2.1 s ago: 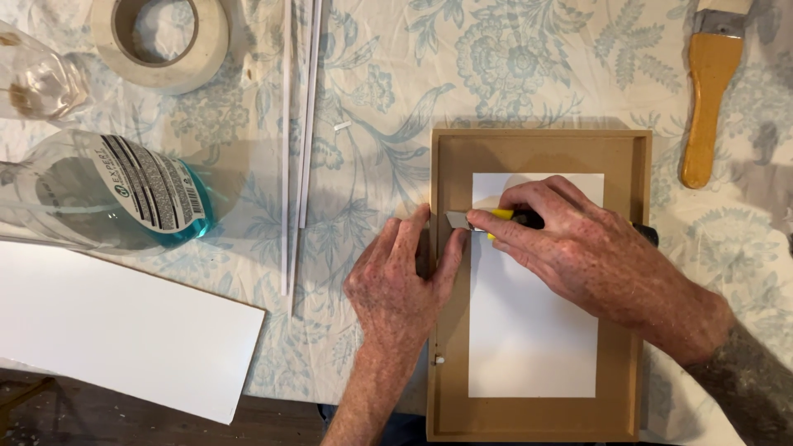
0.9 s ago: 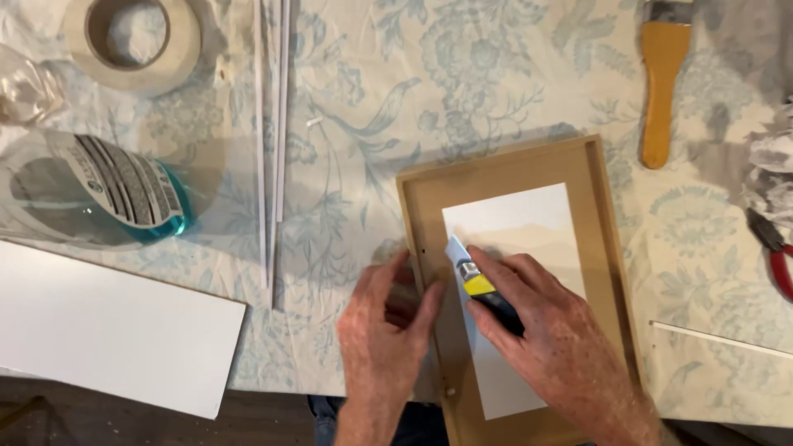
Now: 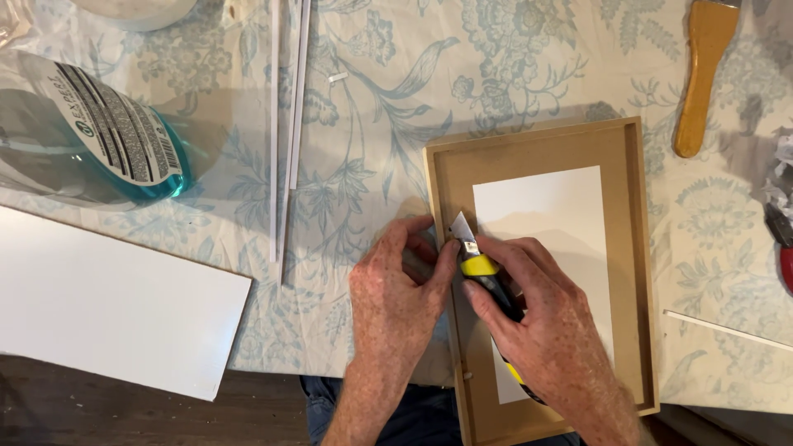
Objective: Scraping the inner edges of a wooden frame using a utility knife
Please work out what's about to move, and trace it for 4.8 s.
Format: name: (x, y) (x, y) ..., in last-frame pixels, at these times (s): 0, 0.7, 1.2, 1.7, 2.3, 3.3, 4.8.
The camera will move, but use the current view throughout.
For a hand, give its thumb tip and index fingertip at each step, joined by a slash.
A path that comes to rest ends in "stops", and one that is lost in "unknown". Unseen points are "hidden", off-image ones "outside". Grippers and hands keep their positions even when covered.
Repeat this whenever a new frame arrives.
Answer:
yellow and black utility knife: (496, 304) (495, 311) (506, 319) (507, 317) (567, 330) (696, 392) (691, 385)
left hand: (452, 245)/(434, 227) (454, 247)/(434, 231) (456, 245)/(436, 229) (457, 246)/(436, 229) (462, 227)/(436, 228) (442, 320)/(429, 287) (237, 444)/(241, 438)
right hand: (474, 288)/(473, 244) (473, 287)/(475, 244) (475, 288)/(470, 240) (477, 285)/(471, 240) (543, 290)/(547, 244) (687, 357)/(680, 306) (682, 363)/(684, 323)

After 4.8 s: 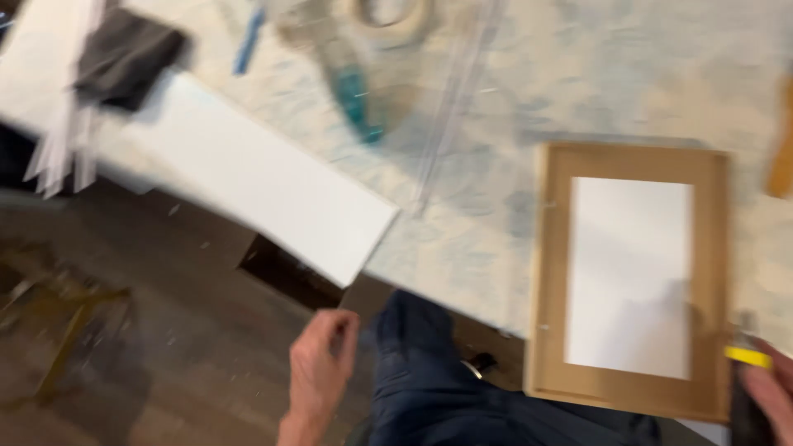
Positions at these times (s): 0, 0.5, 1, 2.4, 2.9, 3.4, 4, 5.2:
wooden picture frame with white sheet: (631, 279) (631, 279) (631, 279) (575, 260) (593, 256) (589, 237) (582, 233) (590, 235)
yellow and black utility knife: (751, 396) hidden hidden outside (680, 330) (593, 241) (564, 197) (574, 196)
left hand: (348, 319)/(352, 316) (200, 293)/(200, 287) (314, 351)/(319, 353) (459, 244)/(457, 206) (498, 229)/(492, 190) (498, 209)/(488, 188) (504, 199)/(481, 167) (514, 191)/(483, 180)

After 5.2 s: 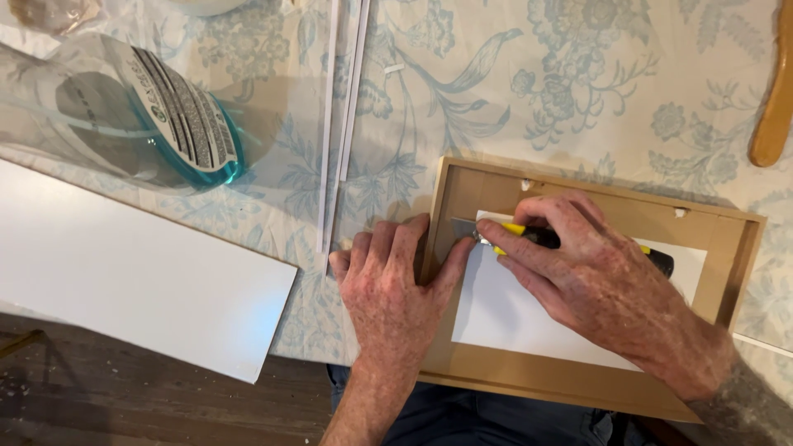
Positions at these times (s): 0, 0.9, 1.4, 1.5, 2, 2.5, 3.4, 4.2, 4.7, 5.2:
wooden picture frame with white sheet: (580, 291) (583, 296) (586, 296) (586, 298) (598, 306) stops
yellow and black utility knife: (555, 244) (565, 219) (569, 218) (570, 222) (577, 251) (564, 263) (563, 272) (561, 273) (560, 275) (562, 281)
left hand: (471, 239)/(426, 227) (474, 235)/(429, 205) (475, 232)/(429, 206) (473, 231)/(427, 205) (482, 280)/(437, 231) (482, 269)/(436, 220) (480, 269)/(439, 224) (474, 270)/(438, 223) (472, 269)/(437, 222) (477, 273)/(438, 222)
right hand: (514, 256)/(483, 225) (514, 238)/(491, 215) (516, 235)/(493, 216) (521, 238)/(492, 215) (533, 282)/(501, 244) (516, 286)/(489, 252) (513, 285)/(491, 252) (510, 276)/(487, 249) (511, 273)/(488, 251) (515, 278)/(488, 258)

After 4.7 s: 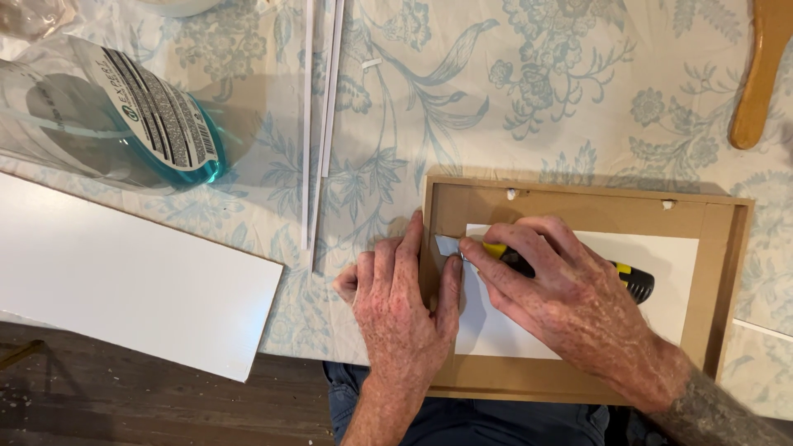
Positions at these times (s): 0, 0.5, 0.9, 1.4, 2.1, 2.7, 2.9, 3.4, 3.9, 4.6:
yellow and black utility knife: (540, 264) (542, 269) (539, 266) (537, 267) (535, 270) (552, 276) (552, 274) (558, 253) (547, 259) (539, 274)
left hand: (453, 260)/(418, 215) (458, 265)/(418, 215) (454, 262)/(419, 216) (453, 260)/(419, 214) (448, 257)/(420, 214) (448, 249)/(438, 232) (439, 244)/(443, 224) (445, 251)/(421, 216) (456, 258)/(422, 212) (455, 254)/(427, 218)
right hand: (493, 263)/(469, 243) (497, 268)/(469, 249) (493, 267)/(467, 245) (487, 266)/(468, 242) (483, 266)/(464, 240) (503, 269)/(486, 243) (503, 272)/(486, 248) (502, 259)/(478, 236) stops

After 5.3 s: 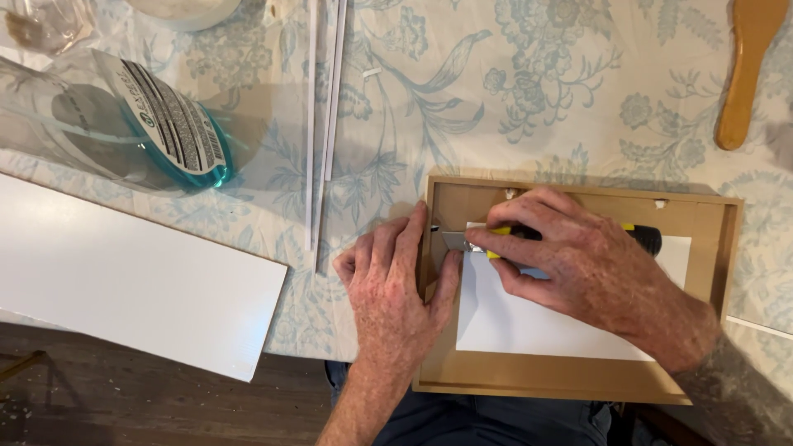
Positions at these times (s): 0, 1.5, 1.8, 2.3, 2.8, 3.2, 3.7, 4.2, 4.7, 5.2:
wooden picture frame with white sheet: (575, 291) (581, 294) (583, 298) (591, 300) (589, 300) (590, 294) (586, 291) stops
yellow and black utility knife: (546, 240) (598, 288) (646, 374) (656, 420) (603, 429) (583, 402) (530, 365) (529, 357) (534, 364) (532, 363)
left hand: (454, 254)/(423, 208) (452, 228)/(428, 201) (438, 230)/(427, 199) (406, 312)/(404, 276) (462, 390)/(443, 335) (461, 385)/(437, 350) (453, 353)/(418, 321) (450, 349)/(420, 312) (443, 348)/(419, 310) (443, 350)/(418, 312)
right hand: (497, 255)/(472, 235) (549, 285)/(530, 256) (598, 354)/(592, 316) (609, 399)/(598, 360) (556, 425)/(532, 387) (536, 400)/(513, 372) (486, 370)/(460, 343) (481, 368)/(454, 336) (488, 366)/(462, 339) (488, 366)/(459, 341)

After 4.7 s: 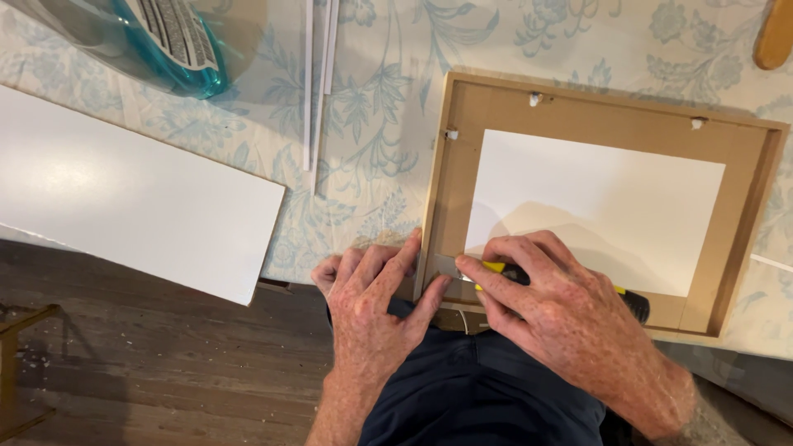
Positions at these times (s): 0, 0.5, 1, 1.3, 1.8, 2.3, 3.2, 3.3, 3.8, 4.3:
yellow and black utility knife: (538, 285) (537, 281) (545, 246) (543, 251) (540, 273) (559, 277) (526, 316) (522, 314) (512, 318) (520, 317)
right hand: (490, 289)/(464, 260) (490, 287)/(460, 260) (499, 271)/(466, 245) (493, 264)/(459, 244) (490, 279)/(466, 250) (503, 280)/(478, 249) (488, 292)/(479, 250) (484, 292)/(477, 250) (474, 295)/(472, 250) (468, 297)/(466, 253)

